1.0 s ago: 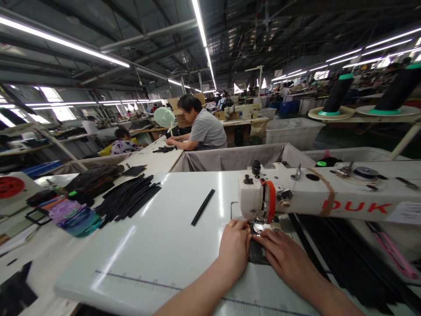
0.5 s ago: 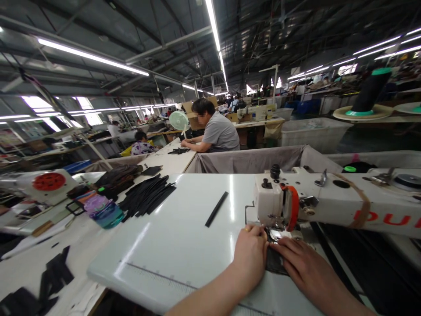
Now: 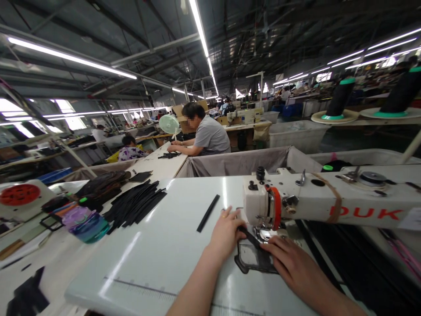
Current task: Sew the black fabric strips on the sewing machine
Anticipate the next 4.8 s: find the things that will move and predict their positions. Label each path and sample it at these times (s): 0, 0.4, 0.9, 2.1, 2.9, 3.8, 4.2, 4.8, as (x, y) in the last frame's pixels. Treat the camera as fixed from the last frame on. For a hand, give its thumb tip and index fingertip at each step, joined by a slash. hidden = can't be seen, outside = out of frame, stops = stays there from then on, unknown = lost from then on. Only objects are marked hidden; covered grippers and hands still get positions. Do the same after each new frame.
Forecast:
black fabric strip: (250, 237) (247, 261) (264, 268) (264, 262) (258, 238) (259, 238) (259, 237) (256, 234)
left hand: (244, 234)/(246, 232) (241, 238)/(245, 233) (258, 253)/(259, 256) (260, 253)/(259, 255) (259, 251)/(260, 252) (259, 249)/(260, 245) (259, 245)/(260, 241) (251, 227)/(256, 226)
right hand: (277, 254)/(262, 247) (273, 259)/(261, 253) (270, 259)/(258, 252) (271, 262)/(259, 256) (271, 255)/(261, 247) stops

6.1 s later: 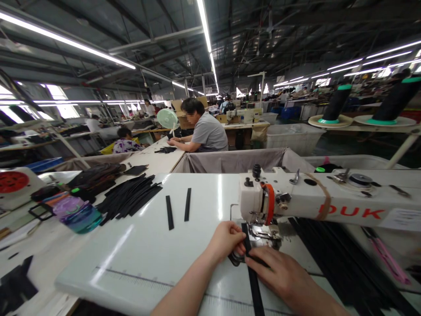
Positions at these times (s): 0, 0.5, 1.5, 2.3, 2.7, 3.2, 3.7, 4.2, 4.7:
black fabric strip: (253, 274) (254, 263) (254, 256) (252, 234) (252, 232) (251, 231) (204, 223) (251, 268) (253, 269)
left hand: (245, 234)/(243, 234) (249, 237)/(253, 239) (249, 237)/(253, 245) (249, 237)/(253, 246) (249, 234)/(253, 244) (244, 229)/(249, 234) (232, 220)/(233, 225) (242, 244)/(248, 249) (246, 249)/(252, 255)
right hand: (264, 265)/(246, 259) (267, 259)/(250, 249) (266, 254)/(249, 246) (265, 251)/(251, 243) (265, 248)/(251, 237) (265, 249)/(251, 238) (265, 249)/(252, 240) (257, 262)/(250, 251) (260, 282)/(251, 271)

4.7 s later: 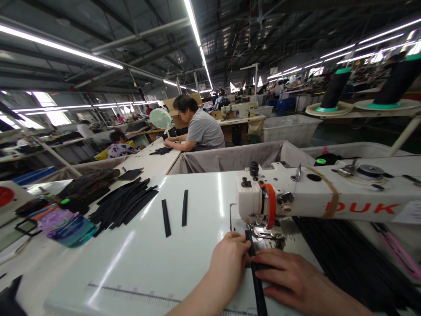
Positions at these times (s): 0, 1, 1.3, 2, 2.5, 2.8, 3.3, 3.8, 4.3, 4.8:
black fabric strip: (257, 275) (258, 276) (258, 279) (261, 274) (256, 252) (254, 241) (252, 234) stops
left hand: (249, 252)/(254, 259) (251, 251)/(255, 259) (252, 252)/(260, 260) (252, 246)/(259, 253) (254, 249)/(256, 252) (252, 248)/(255, 252) (250, 246)/(255, 254) (251, 244)/(257, 252) stops
right hand: (265, 290)/(255, 278) (268, 300)/(255, 274) (269, 295)/(256, 274) (269, 273)/(255, 265) (270, 273)/(259, 273) (268, 260)/(255, 253) (268, 257)/(254, 246) stops

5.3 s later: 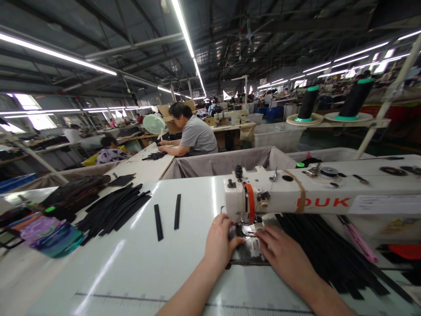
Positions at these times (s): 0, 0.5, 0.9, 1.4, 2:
black fabric strip: (239, 232) (217, 220) (183, 225) stops
black fabric strip: hidden (288, 230) (261, 269) (251, 280) (250, 280)
left hand: (245, 240)/(239, 230) (222, 231)/(219, 220) (242, 237)/(239, 246) (236, 237)/(237, 237) (238, 238)/(242, 246)
right hand: (266, 239)/(258, 235) (284, 227)/(281, 223) (253, 252)/(251, 253) (262, 265)/(239, 253) (261, 264)/(239, 251)

